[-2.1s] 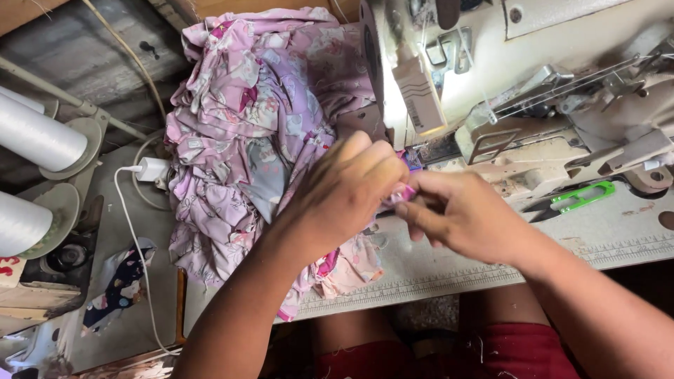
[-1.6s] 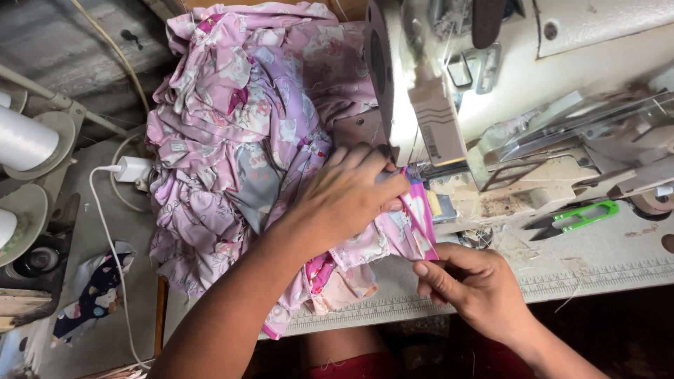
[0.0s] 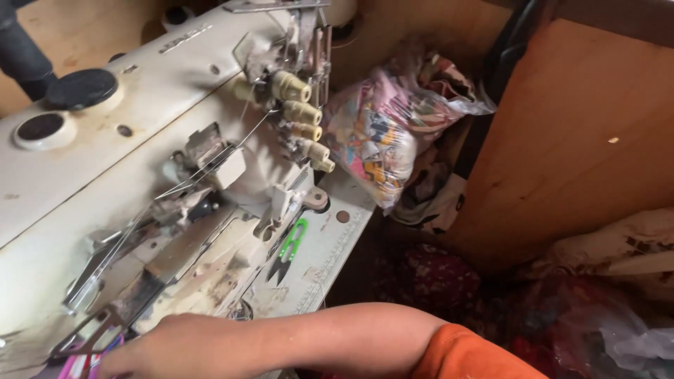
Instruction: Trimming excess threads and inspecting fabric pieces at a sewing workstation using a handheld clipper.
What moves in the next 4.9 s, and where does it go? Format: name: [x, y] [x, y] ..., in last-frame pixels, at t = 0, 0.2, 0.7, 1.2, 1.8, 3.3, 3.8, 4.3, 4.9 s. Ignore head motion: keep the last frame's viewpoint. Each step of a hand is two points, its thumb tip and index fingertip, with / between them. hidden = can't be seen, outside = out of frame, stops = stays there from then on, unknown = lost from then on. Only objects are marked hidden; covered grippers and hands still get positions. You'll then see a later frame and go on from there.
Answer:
pink cartoon-print garment: [84, 364] [71, 376] outside outside outside outside outside outside outside
green thread clipper: [289, 248] [289, 248] [289, 248] [289, 248] [289, 248] [289, 248] [282, 254] [204, 320] outside
right hand: outside outside outside outside outside/[150, 372] unknown

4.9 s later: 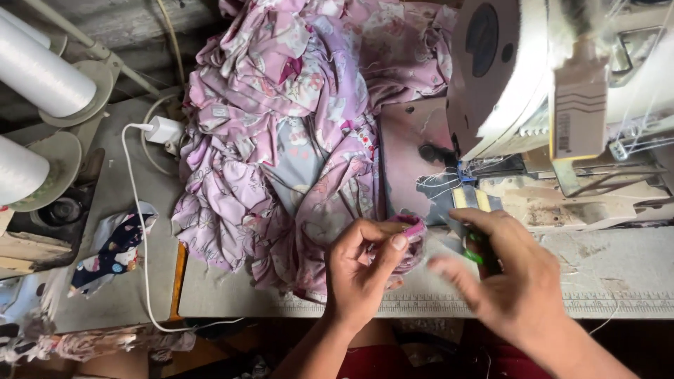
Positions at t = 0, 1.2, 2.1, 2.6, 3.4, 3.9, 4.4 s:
pink cartoon-print garment: [332, 216] [348, 254] [433, 306] outside [355, 271] [396, 307] [376, 297]
green thread clipper: [471, 246] [477, 286] [636, 261] stops
left hand: [400, 242]/[390, 251] [452, 296]/[444, 296] outside outside [456, 304]/[460, 291] [398, 300]/[406, 308] [432, 339]/[437, 327]
right hand: [430, 274]/[454, 218] [471, 289]/[484, 281] outside/[515, 371] [562, 321]/[544, 316] [483, 324]/[483, 309] [472, 285]/[462, 304] [486, 349]/[465, 323]

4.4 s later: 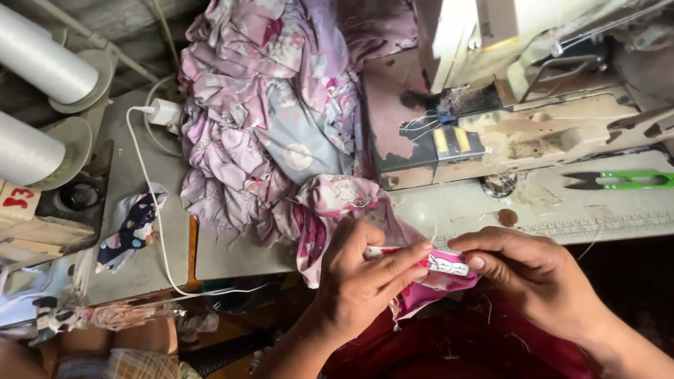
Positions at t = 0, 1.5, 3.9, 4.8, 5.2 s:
pink cartoon-print garment: [369, 232] [416, 184] [346, 198] [390, 227] [380, 224]
left hand: [421, 265]/[420, 243] [425, 93]/[415, 95] [262, 209]/[272, 200] unknown
right hand: [470, 267]/[451, 248] [462, 183]/[458, 207] [393, 209]/[389, 201] [473, 165]/[469, 176] [458, 198]/[437, 202]

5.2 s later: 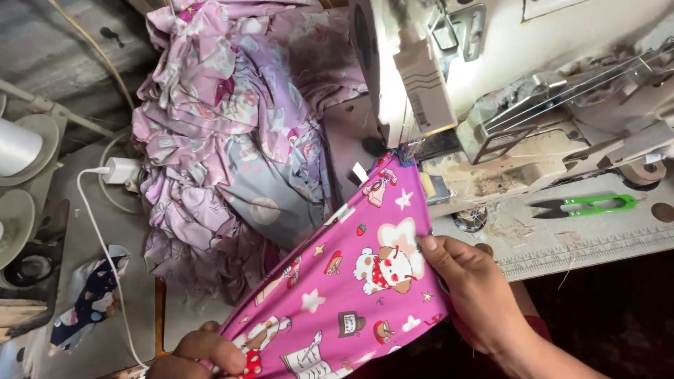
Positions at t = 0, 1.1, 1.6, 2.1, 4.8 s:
pink cartoon-print garment: [348, 279] [348, 272] [349, 271] [344, 262] [328, 263]
left hand: [218, 341]/[245, 350] outside/[226, 378] [237, 372]/[236, 355] [223, 352]/[228, 331] unknown
right hand: [424, 244]/[404, 247] [422, 239]/[417, 261] [421, 249]/[414, 264] [421, 248]/[419, 266] [420, 236]/[406, 246]

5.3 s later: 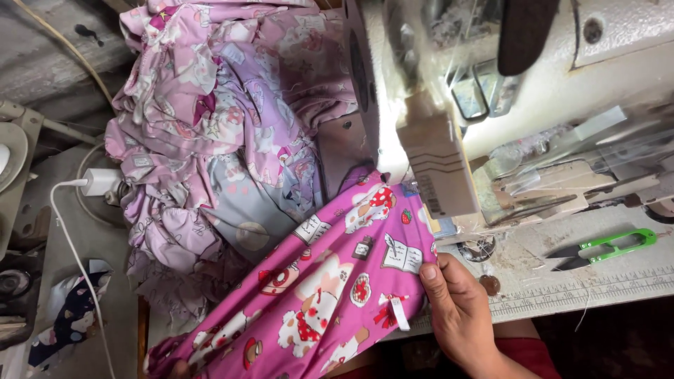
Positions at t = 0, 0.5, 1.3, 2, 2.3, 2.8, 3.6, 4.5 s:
pink cartoon-print garment: [321, 284] [312, 277] [342, 247] [284, 252] [335, 226] [295, 296] [267, 315] [254, 367]
green thread clipper: [606, 248] [606, 248] [606, 248] [606, 248] [606, 248] [534, 255] [416, 332] hidden

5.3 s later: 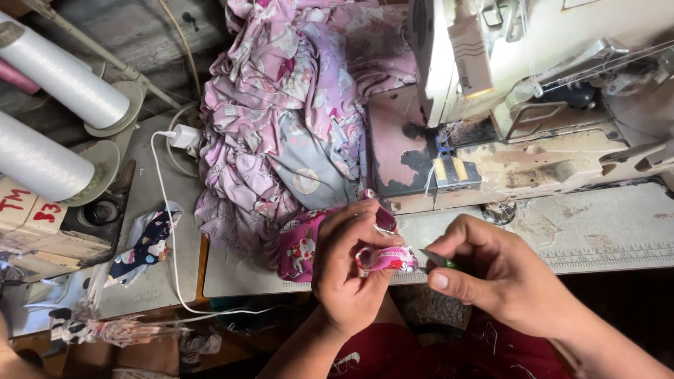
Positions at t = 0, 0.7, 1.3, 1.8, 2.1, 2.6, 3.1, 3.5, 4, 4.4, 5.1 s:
pink cartoon-print garment: [321, 242] [316, 245] [329, 243] [338, 245] [364, 252] [362, 336] [439, 350] [406, 295] [391, 348] [382, 213] [389, 204]
green thread clipper: [440, 261] [458, 260] [472, 258] [564, 226] [614, 208] [644, 208] stops
left hand: [395, 253]/[373, 218] [402, 259]/[376, 221] [407, 230]/[415, 209] [421, 229]/[431, 212] [294, 263]/[284, 259] [358, 297]/[366, 292] [381, 327]/[395, 303] [384, 290]/[367, 277] [355, 299]/[346, 294] [420, 127]/[407, 125] [418, 126]/[429, 108]
right hand: [433, 282]/[435, 266] [424, 266]/[427, 269] [447, 268]/[456, 236] [465, 258]/[470, 249] [572, 233]/[571, 222] [405, 366]/[404, 322] [468, 362]/[449, 320] [462, 288]/[459, 272] outside [454, 217]/[442, 234] [458, 241]/[457, 232]

